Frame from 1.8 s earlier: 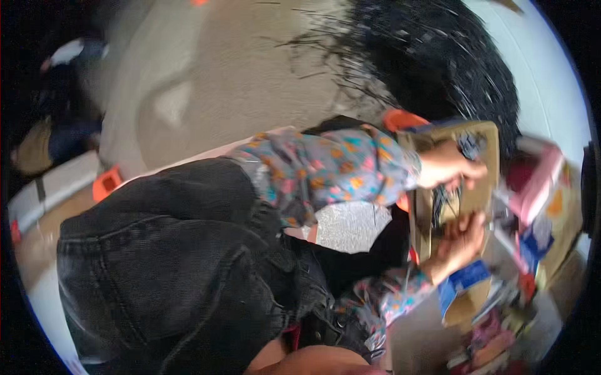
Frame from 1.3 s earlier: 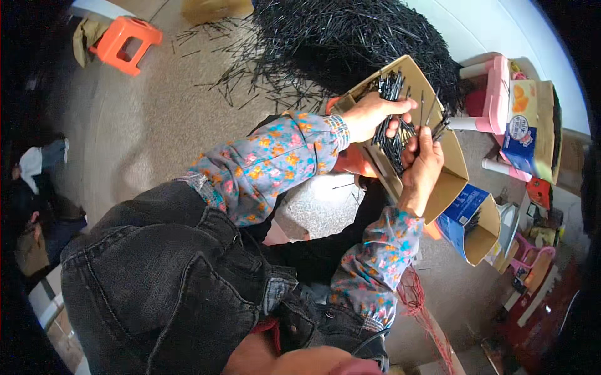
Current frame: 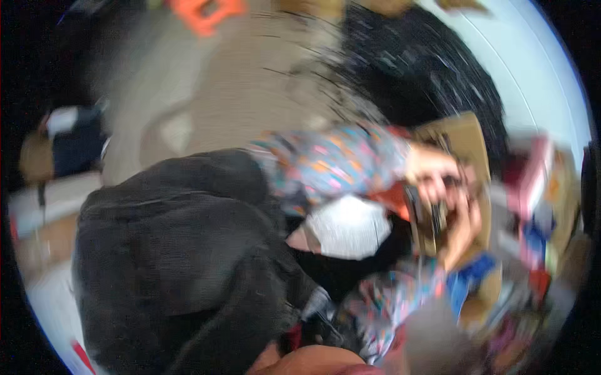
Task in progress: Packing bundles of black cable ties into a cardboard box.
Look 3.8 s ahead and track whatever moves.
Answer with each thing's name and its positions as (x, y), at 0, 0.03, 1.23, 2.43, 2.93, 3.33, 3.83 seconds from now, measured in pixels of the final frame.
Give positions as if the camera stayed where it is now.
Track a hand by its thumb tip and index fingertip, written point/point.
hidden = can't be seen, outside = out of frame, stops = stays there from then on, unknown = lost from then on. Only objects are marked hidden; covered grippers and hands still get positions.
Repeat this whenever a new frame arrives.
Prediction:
bundle of black cable ties: (443, 187) (440, 184) (466, 170) (465, 155) (464, 151) (470, 160) (467, 152)
left hand: (472, 175)/(455, 202) (468, 177)/(454, 201) (474, 197)/(469, 193) (475, 174)/(468, 172) (472, 170)/(466, 158) (471, 173)/(466, 165) (480, 173)/(473, 171)
right hand: (461, 190)/(459, 187) (460, 192)/(457, 187) (446, 185)/(440, 181) (447, 198)/(442, 194) (448, 199)/(442, 194) (449, 201)/(443, 196) (460, 214)/(454, 209)

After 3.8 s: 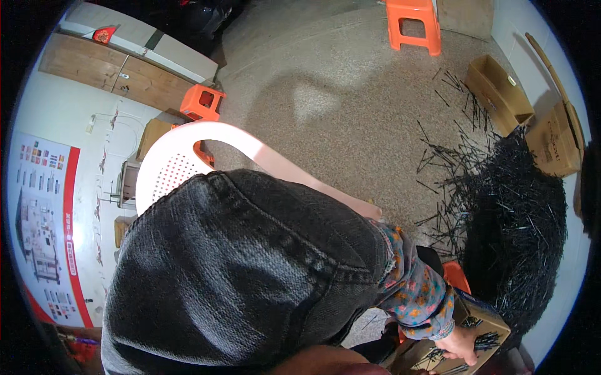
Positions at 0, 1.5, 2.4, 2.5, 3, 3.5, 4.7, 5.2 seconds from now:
bundle of black cable ties: (481, 343) (446, 355) (444, 356) (443, 356) (451, 353) (461, 350) outside outside
left hand: (471, 365)/(470, 358) (455, 371)/(439, 368) (441, 370)/(433, 371) (438, 371)/(429, 373) (462, 362)/(453, 367) (469, 360)/(463, 364) (461, 361)/(462, 358) outside
right hand: (432, 373)/(433, 367) (442, 368)/(450, 368) (456, 374)/(455, 362) outside/(465, 372) outside/(459, 366) outside/(462, 363) outside outside

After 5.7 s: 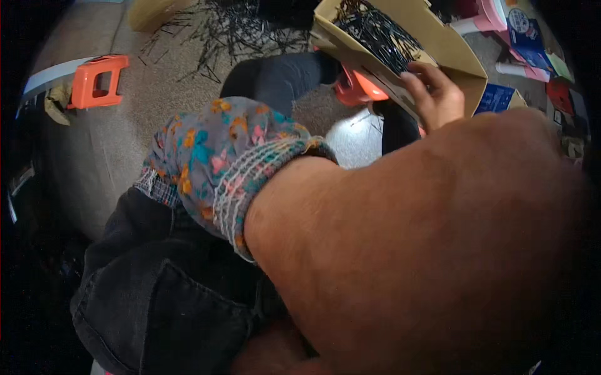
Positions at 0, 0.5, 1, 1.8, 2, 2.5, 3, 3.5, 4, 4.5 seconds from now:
left hand: (460, 366)/(459, 329) (427, 351)/(430, 313) (413, 352)/(426, 309) (356, 41)/(355, 60) (333, 29)/(338, 46) (340, 29)/(347, 42) (342, 29)/(349, 40) (348, 29)/(354, 40) (350, 29)/(354, 39) (351, 34)/(354, 43)
right hand: (408, 75)/(413, 67) (377, 85)/(380, 82) (384, 88)/(385, 87) (405, 69)/(409, 69) (399, 56)/(406, 59) (404, 56)/(414, 57) (408, 56)/(419, 56) (427, 48)/(440, 36) (428, 62)/(438, 61) (411, 39)/(413, 42)

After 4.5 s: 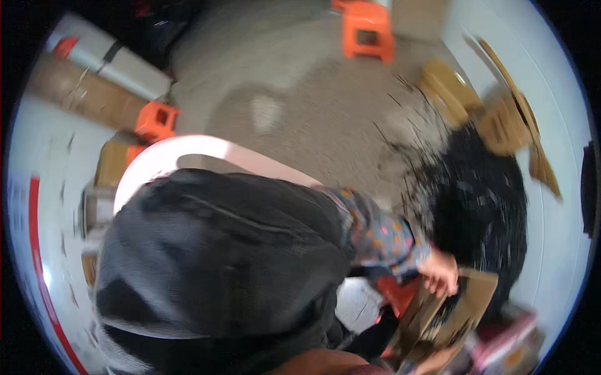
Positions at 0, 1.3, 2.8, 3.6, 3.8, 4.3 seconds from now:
bundle of black cable ties: hidden (468, 308) (472, 292) (471, 296) (472, 295) (476, 290)
left hand: (453, 291)/(446, 292) (476, 302)/(477, 309) (477, 305)/(473, 305) (471, 314)/(470, 309) (471, 314)/(471, 309) (483, 300)/(478, 307)
right hand: (453, 314)/(451, 315) (457, 319)/(448, 321) (455, 327)/(451, 325) (457, 324)/(458, 324) (458, 325)/(461, 325) (457, 326)/(457, 327)

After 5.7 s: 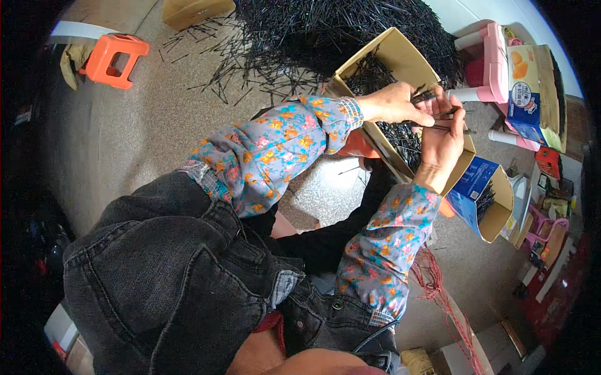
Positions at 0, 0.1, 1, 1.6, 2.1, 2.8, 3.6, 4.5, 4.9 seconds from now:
bundle of black cable ties: (421, 101) (426, 107) (412, 90) (412, 93) (400, 84) (414, 80) hidden (386, 113) (370, 55)
left hand: (437, 122)/(427, 120) (440, 125)/(432, 128) (428, 106)/(423, 110) (428, 115)/(419, 115) (421, 90)/(422, 103) (437, 91)/(433, 95) (428, 96)/(428, 105) (430, 102)/(434, 114) (390, 40)/(392, 52)
right hand: (466, 114)/(450, 99) (453, 102)/(436, 90) (456, 109)/(446, 100) (452, 99)/(439, 97) (465, 114)/(460, 119) (438, 106)/(434, 108) (315, 93)/(316, 91) (439, 109)/(422, 102) (410, 135)/(411, 136)

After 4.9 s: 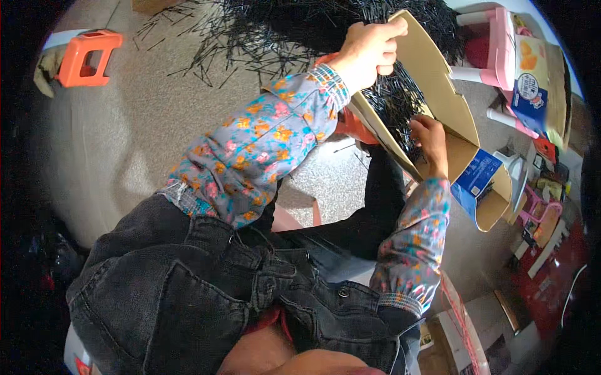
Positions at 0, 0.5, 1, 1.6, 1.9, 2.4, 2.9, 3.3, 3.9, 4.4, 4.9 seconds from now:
bundle of black cable ties: (376, 39) (375, 40) (375, 38) (392, 54) (384, 53) (400, 64) (404, 80) (403, 84) (398, 75) (397, 70) (401, 71)
small bunch of black cable ties: hidden hidden (426, 107) (454, 102) (456, 99) (468, 109) (447, 97) (442, 95) (454, 106) (448, 105) (434, 98)
left hand: (401, 24)/(401, 37) (400, 20)/(402, 35) (403, 28)/(392, 38) (418, 66)/(415, 64) (413, 59)/(414, 62) (426, 73)/(420, 85) (430, 76)/(428, 101) (428, 94)/(425, 100) (412, 82)/(426, 87) (419, 78)/(429, 81) (429, 91)/(424, 89)
right hand: (411, 121)/(411, 121) (390, 108)/(405, 97) (426, 111)/(426, 110) (451, 110)/(442, 112) (457, 107)/(446, 106) (473, 114)/(459, 106) (447, 98)/(438, 94) (439, 97)/(432, 96) (454, 106)/(447, 105) (449, 104)/(441, 107) (433, 93)/(426, 92)

